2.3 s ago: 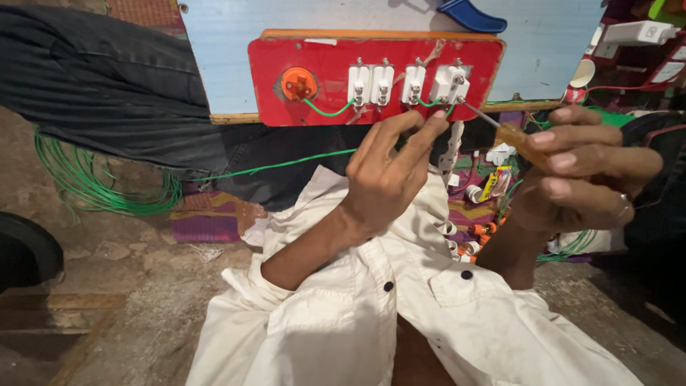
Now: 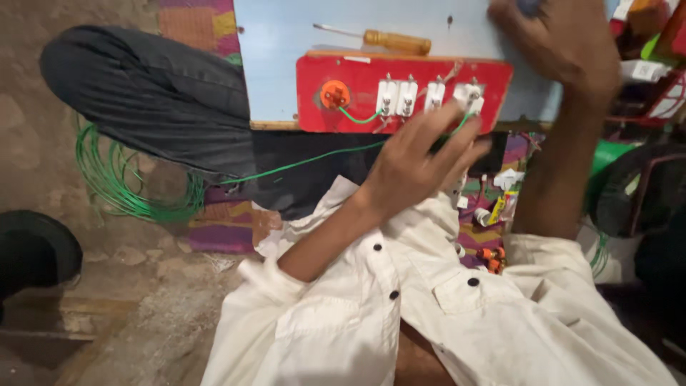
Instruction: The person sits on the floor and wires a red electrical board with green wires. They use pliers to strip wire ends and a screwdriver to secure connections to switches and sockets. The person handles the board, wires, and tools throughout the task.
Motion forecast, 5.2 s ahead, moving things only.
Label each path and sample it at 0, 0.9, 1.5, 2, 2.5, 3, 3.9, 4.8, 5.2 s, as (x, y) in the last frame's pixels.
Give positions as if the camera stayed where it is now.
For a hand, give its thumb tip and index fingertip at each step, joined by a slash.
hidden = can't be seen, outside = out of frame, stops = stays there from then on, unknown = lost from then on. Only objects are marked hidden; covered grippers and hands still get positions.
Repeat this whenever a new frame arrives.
blue-handled wire stripper pliers: (527, 6) (338, 138) (374, 176) (428, 186) (491, 186) (464, 163) (479, 6) stops
long coiled green wire: (161, 193) (138, 193) (137, 197) (138, 190) (145, 188) (148, 182) (129, 186) (122, 191) (121, 191)
left hand: (483, 144)/(478, 118) (316, 112)/(302, 106) (361, 201)/(330, 187) (341, 120)/(319, 119) (464, 156)/(410, 136) (438, 145)/(411, 142) (389, 117)/(397, 118) (387, 132)/(390, 121) (420, 155)/(413, 144)
right hand: (490, 10)/outside (330, 153)/(318, 157) (356, 185)/(375, 164) (396, 191)/(406, 160) (468, 175)/(490, 112) (448, 168)/(455, 152) (400, 122)/(411, 114) (401, 136)/(405, 126) (443, 161)/(434, 156)

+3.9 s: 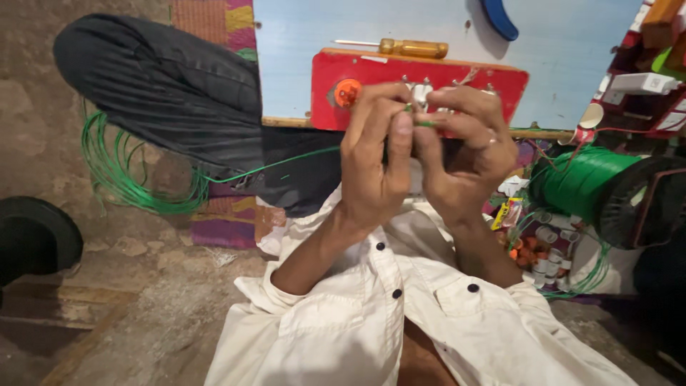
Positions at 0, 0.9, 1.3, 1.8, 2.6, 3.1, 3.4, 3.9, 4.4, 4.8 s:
yellow-handled screwdriver: (398, 47) (398, 47) (398, 47) (398, 47) (398, 47) (398, 47) (398, 47) (396, 46) (416, 65) (435, 83)
long coiled green wire: (148, 174) (140, 178) (140, 178) (144, 177) (142, 175) (143, 177) (139, 175) (127, 177) (111, 177) (106, 178)
left hand: (402, 117)/(410, 118) (399, 131)/(402, 121) (430, 156)/(424, 145) (437, 158)/(439, 144) (414, 167)/(440, 145) (413, 170)/(437, 143) (418, 176)/(444, 147) (387, 160)/(406, 143) (380, 166)/(367, 115) (368, 100)/(326, 75)
right hand: (412, 122)/(423, 114) (412, 136)/(417, 127) (453, 162)/(444, 157) (472, 166)/(479, 159) (459, 161)/(465, 154) (468, 158)/(474, 162) (471, 151)/(464, 177) (414, 62)/(409, 37) (460, 29)/(468, 9) (418, 98)/(452, 63)

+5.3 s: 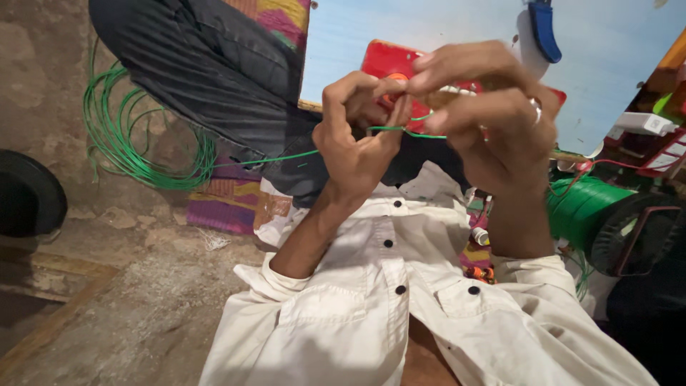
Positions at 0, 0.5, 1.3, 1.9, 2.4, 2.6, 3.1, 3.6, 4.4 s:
yellow-handled screwdriver: (461, 90) hidden hidden (450, 167) (451, 134) (453, 131) (438, 132) (483, 105) (441, 112)
left hand: (405, 95)/(368, 74) (412, 100)/(374, 63) (407, 98)/(377, 60) (409, 154)/(409, 142) (393, 109)/(394, 65) (392, 109)/(396, 73) (397, 110)/(397, 67) (424, 101)/(398, 63) (410, 94)/(401, 63)
right hand: (439, 112)/(451, 99) (396, 117)/(383, 113) (415, 156)/(431, 117) (406, 162)/(419, 127) (426, 116)/(433, 105) (428, 111)/(433, 100) (411, 112)/(430, 86) (490, 126)/(528, 95) (439, 120)/(447, 101)

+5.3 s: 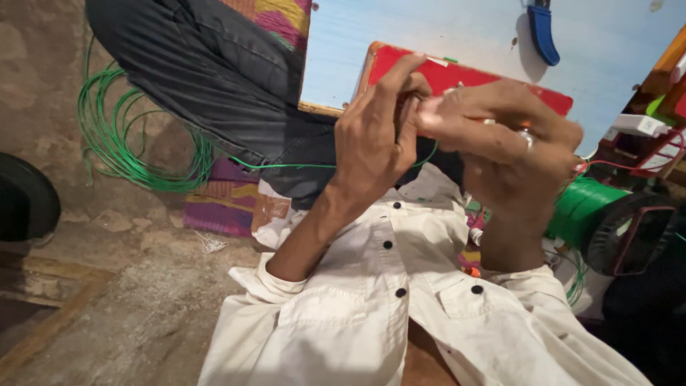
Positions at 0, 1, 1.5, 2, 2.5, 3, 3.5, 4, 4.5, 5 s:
yellow-handled screwdriver: hidden (474, 112) (465, 91) (457, 70) (448, 49) stops
blue-handled wire stripper pliers: (540, 26) (540, 26) (540, 26) (540, 26) (617, 73) outside (512, 201) (517, 217) (521, 199) (512, 199)
long coiled green wire: (144, 139) (127, 144) (154, 137) (158, 154) (161, 142) (171, 151) stops
cut length of green wire: hidden hidden hidden hidden hidden hidden hidden (550, 17) (402, 145) (405, 133)
left hand: (422, 98)/(415, 54) (441, 103)/(460, 111) (310, 151)/(317, 151) (452, 171)/(459, 140) (429, 137)/(445, 102) (467, 146)/(481, 131) (485, 174)/(494, 121) (505, 49)/(551, 12) (488, 158)/(503, 131) (506, 171)/(484, 169)
right hand: (418, 143)/(436, 118) (452, 122)/(503, 98) (384, 195)/(385, 182) outside unknown

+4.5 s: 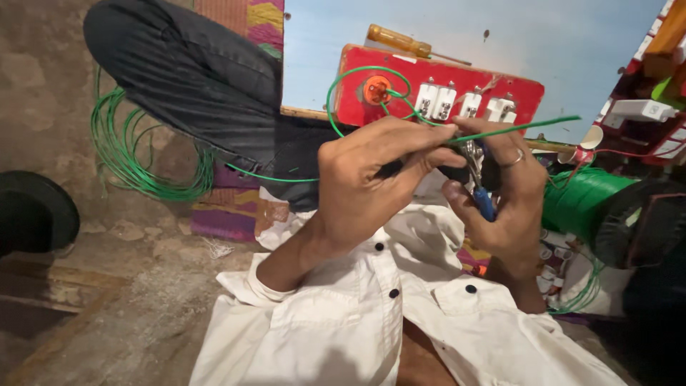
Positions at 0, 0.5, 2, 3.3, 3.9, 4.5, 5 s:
blue-handled wire stripper pliers: (478, 182) (481, 185) (507, 161) (499, 163) (488, 159) (528, 103) (521, 20)
cut length of green wire: (359, 137) (372, 127) (358, 135) (342, 154) (377, 104) (360, 96) (361, 133)
left hand: (442, 145)/(449, 118) (463, 156)/(441, 155) (462, 149)/(464, 125) (473, 165)/(454, 134) (459, 129)/(399, 155) (454, 100)/(437, 112) (489, 129)/(490, 123)
right hand: (453, 180)/(469, 130) (461, 198)/(462, 151) (489, 157)/(508, 134) (482, 163)/(498, 135) (458, 205)/(483, 132) (491, 118)/(545, 47) (566, 115)/(547, 99)

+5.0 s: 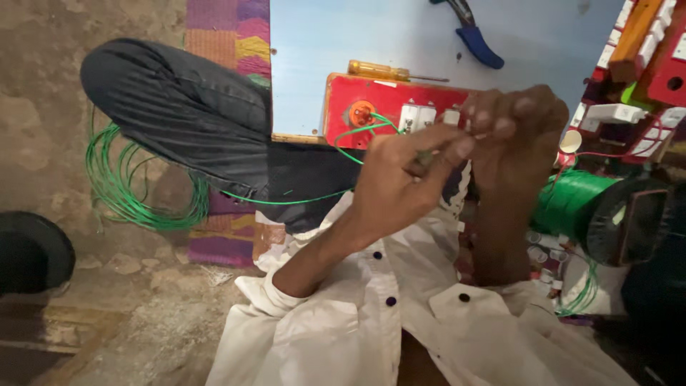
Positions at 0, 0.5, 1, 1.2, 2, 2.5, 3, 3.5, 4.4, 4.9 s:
yellow-handled screwdriver: (392, 73) (392, 73) (392, 73) (392, 73) (392, 73) (392, 73) (392, 73) (392, 73) (367, 71) (549, 76)
cut length of green wire: (348, 154) (349, 161) (348, 159) (348, 160) (352, 171) (339, 157) (360, 166) (375, 157) (295, 140) (340, 190)
left hand: (465, 144)/(467, 138) (467, 163)/(471, 150) (461, 167)/(468, 151) (464, 166)/(469, 151) (475, 190)/(463, 185) (477, 180)/(419, 183) (440, 180)/(452, 174) (453, 178)/(466, 160) (239, 172)/(252, 176) (276, 72)/(287, 92)
right hand: (533, 127)/(516, 114) (523, 134)/(517, 115) (524, 136)/(537, 140) (508, 143)/(520, 139) (497, 172)/(498, 152) (565, 97)/(619, 63) (538, 146)/(553, 139) (556, 164)/(554, 176) (393, 69)/(381, 49) (506, 88)/(509, 80)

